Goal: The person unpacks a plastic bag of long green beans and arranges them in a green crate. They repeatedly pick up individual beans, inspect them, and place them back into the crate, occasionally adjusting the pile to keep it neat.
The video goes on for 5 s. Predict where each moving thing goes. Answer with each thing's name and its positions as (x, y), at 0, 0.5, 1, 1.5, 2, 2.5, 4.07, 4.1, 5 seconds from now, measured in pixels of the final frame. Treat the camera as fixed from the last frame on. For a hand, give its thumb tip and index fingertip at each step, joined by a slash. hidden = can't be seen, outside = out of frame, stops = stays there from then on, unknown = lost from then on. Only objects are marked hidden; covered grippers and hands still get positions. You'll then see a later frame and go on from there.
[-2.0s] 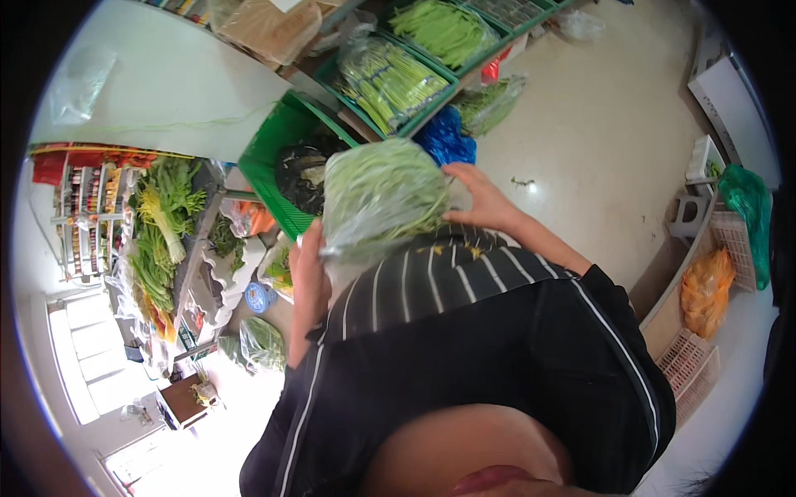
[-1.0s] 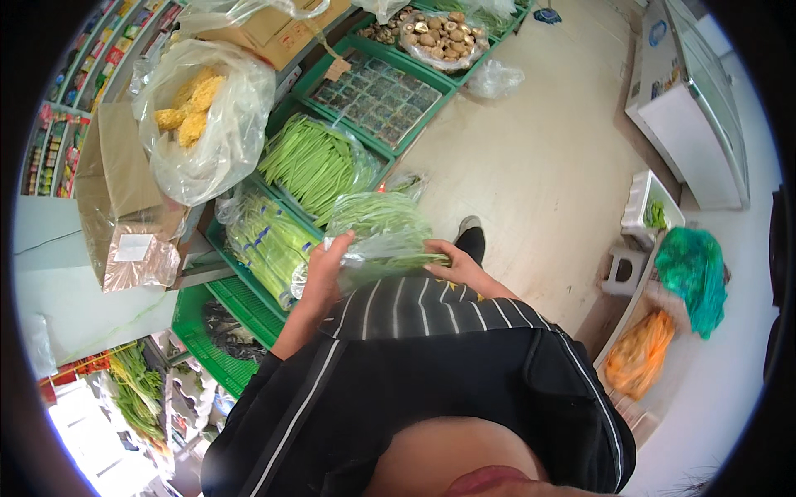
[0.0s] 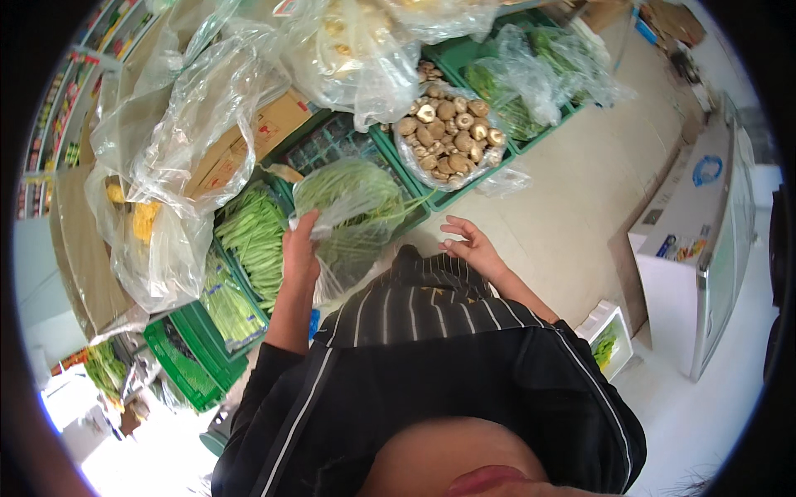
clear plastic bag of green beans: (351, 214) (345, 193) (331, 190) (329, 194) (326, 200) (326, 197) (347, 205) stops
banded bundle of long beans: hidden hidden hidden hidden hidden hidden (360, 203) (360, 203) (368, 230)
left hand: (314, 211)/(314, 211) (329, 184)/(324, 179) (336, 201)/(332, 186) (333, 193)/(340, 194) (348, 190)/(345, 189) (317, 201)/(319, 201) (401, 246)/(399, 253) (400, 247)/(398, 254) (382, 237)/(398, 232)
right hand: (449, 242)/(447, 220) (417, 216)/(407, 207) (351, 188)/(344, 180) (344, 192)/(342, 187) (350, 182)/(349, 184) (359, 194)/(354, 190) (396, 176)/(373, 163) (398, 174)/(374, 161) (409, 264)/(399, 241)

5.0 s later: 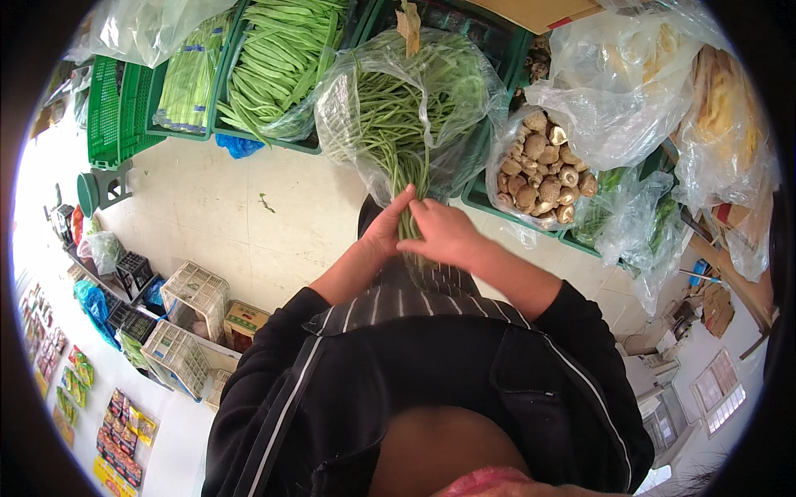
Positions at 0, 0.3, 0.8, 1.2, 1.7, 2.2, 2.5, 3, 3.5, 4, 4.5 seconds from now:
clear plastic bag of green beans: (410, 112) (408, 113) (405, 108) (407, 102) (407, 106) (399, 97) stops
banded bundle of long beans: (400, 155) (388, 160) (348, 185) (342, 175) (351, 174) (371, 164) (358, 168) (351, 186) (355, 186) (386, 206) (378, 237)
left hand: (409, 186)/(426, 196) (397, 206)/(416, 207) (333, 244)/(369, 230) (324, 231)/(358, 217) (337, 229)/(373, 219) (362, 190)/(401, 189) (359, 219)/(389, 213) (318, 238)/(358, 222) (320, 233)/(363, 224) (358, 229)/(404, 228) (326, 254)/(391, 237)
right hand: (406, 244)/(419, 211) (434, 157)/(437, 160) (431, 102)/(432, 90) (454, 76)/(440, 59) (454, 104)/(443, 72) (397, 233)/(419, 199) (374, 283)/(395, 215) (397, 81)/(390, 65) (426, 128)/(437, 105) (429, 284)/(432, 237) (438, 335)/(454, 242)

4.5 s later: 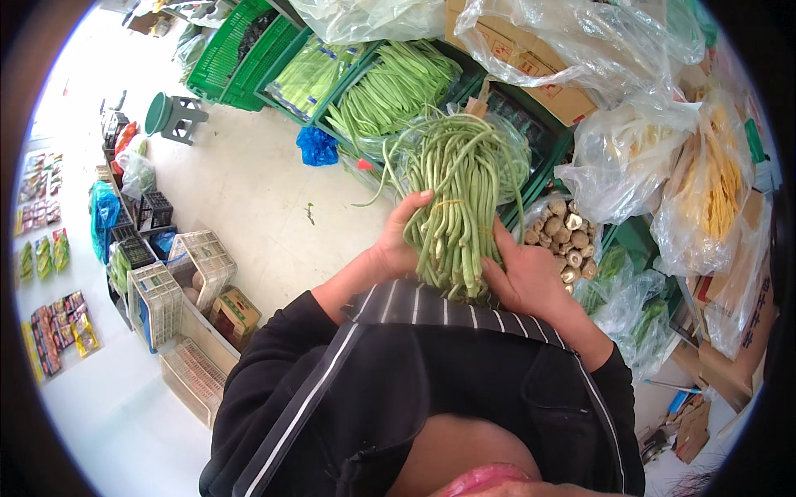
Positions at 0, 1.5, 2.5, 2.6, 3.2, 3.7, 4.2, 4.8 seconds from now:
clear plastic bag of green beans: (479, 152) (479, 152) (457, 160) (460, 163) (475, 184) (471, 180) (477, 169) (476, 174)
banded bundle of long beans: (455, 199) (297, 125) (363, 98) stops
left hand: (425, 191)/(462, 202) (267, 136)/(286, 145) (377, 141)/(369, 114) (394, 171)/(387, 137) (408, 176)/(412, 184) (438, 181)/(443, 173) (473, 123)/(481, 109) (471, 120)/(473, 114)
right hand: (478, 265)/(500, 211) (343, 92)/(316, 97) (458, 190)/(464, 184) (454, 191)/(459, 186) (484, 262)/(493, 246) (484, 216)/(483, 213) (526, 160)/(537, 140) (533, 154)/(525, 158)

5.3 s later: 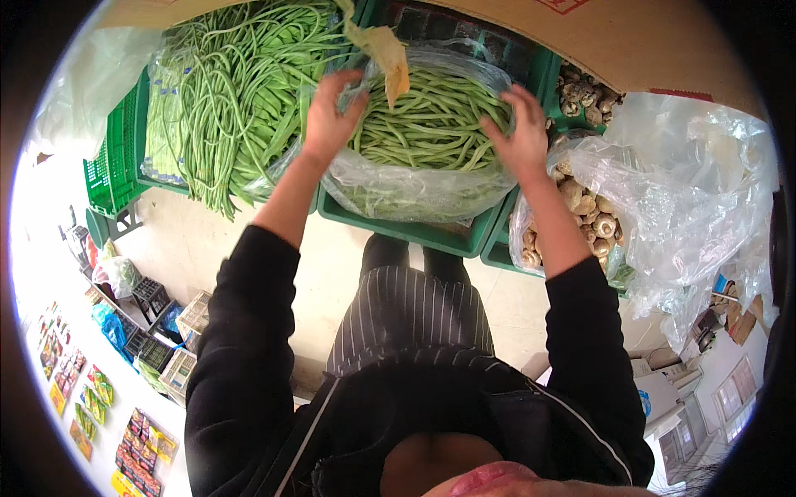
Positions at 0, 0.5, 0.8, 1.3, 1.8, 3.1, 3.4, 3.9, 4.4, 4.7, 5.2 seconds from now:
clear plastic bag of green beans: (423, 130) (404, 162) (388, 170) (373, 164) (369, 167) (363, 175) (364, 169) (361, 174) (357, 171) (363, 165) (376, 161)
left hand: (359, 94)/(359, 80) (352, 195)/(334, 189) (356, 175)/(322, 164) (347, 205)/(343, 172) (337, 216)/(324, 188) (366, 194)/(345, 163) (343, 167)/(315, 131) (332, 164)/(314, 136) (341, 173)/(325, 133) (358, 160)/(347, 145) (362, 155)/(362, 143)
right hand: (484, 121)/(505, 97) (461, 231)/(467, 212) (442, 157)/(449, 140) (413, 86)/(405, 57) (345, 187)/(348, 176) (396, 165)/(400, 147) (419, 169)/(402, 145) (378, 143)/(361, 133) (390, 124)/(382, 94) (400, 83)/(392, 57) (421, 74)/(423, 60)

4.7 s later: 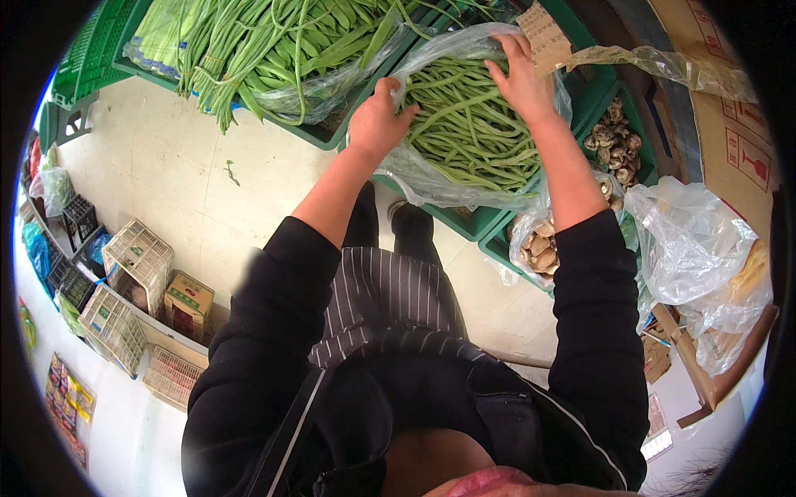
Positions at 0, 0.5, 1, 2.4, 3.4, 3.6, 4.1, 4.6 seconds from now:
left hand: (407, 110)/(397, 91) (419, 108)/(420, 96) (431, 125)/(430, 122) (399, 88)/(416, 91) (393, 150)/(374, 120) (385, 149)/(371, 122) (507, 201)/(507, 180) (495, 239)/(499, 216)
right hand: (486, 59)/(494, 35) (502, 61)/(506, 50) (391, 48)/(391, 36) (463, 36)/(469, 40) (548, 160)/(564, 145) (561, 142)/(568, 133) (557, 138)/(557, 119) (560, 105)/(550, 109)

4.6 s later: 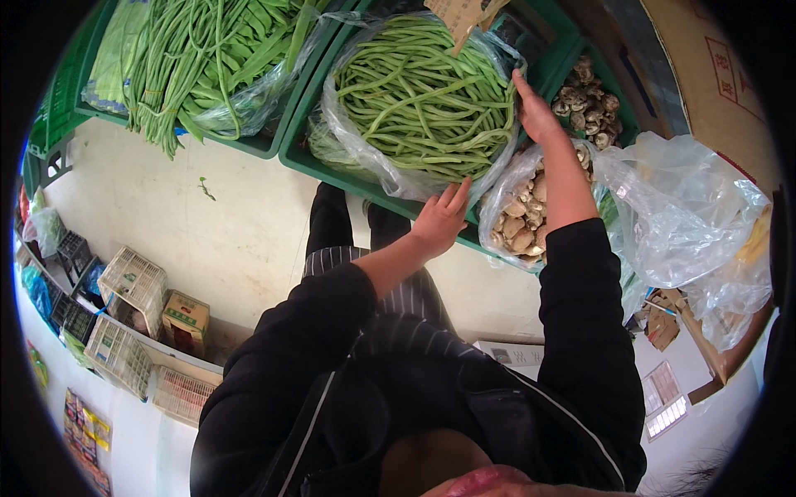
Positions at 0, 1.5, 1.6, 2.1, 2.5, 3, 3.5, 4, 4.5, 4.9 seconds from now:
single green bean: hidden (483, 142) (483, 142) (483, 142) (483, 142) (455, 190) (445, 175) (501, 164) (436, 131) (474, 142)
left hand: (463, 225)/(465, 200) (314, 136)/(313, 136) (313, 136)/(314, 134) (321, 141)/(321, 129) (356, 177)/(356, 151) (360, 194)/(361, 168) (369, 175)/(373, 146) (357, 173)/(368, 163) (398, 180)/(398, 171) (396, 177)/(403, 171)
right hand: (519, 70)/(511, 77) (391, 202)/(389, 184) (391, 203)/(390, 186) (396, 199)/(397, 184) (415, 188)/(418, 163) (407, 201)/(405, 191) (454, 202)/(459, 192) (500, 215)/(500, 208) (432, 173)/(427, 178) (456, 181)/(443, 182)

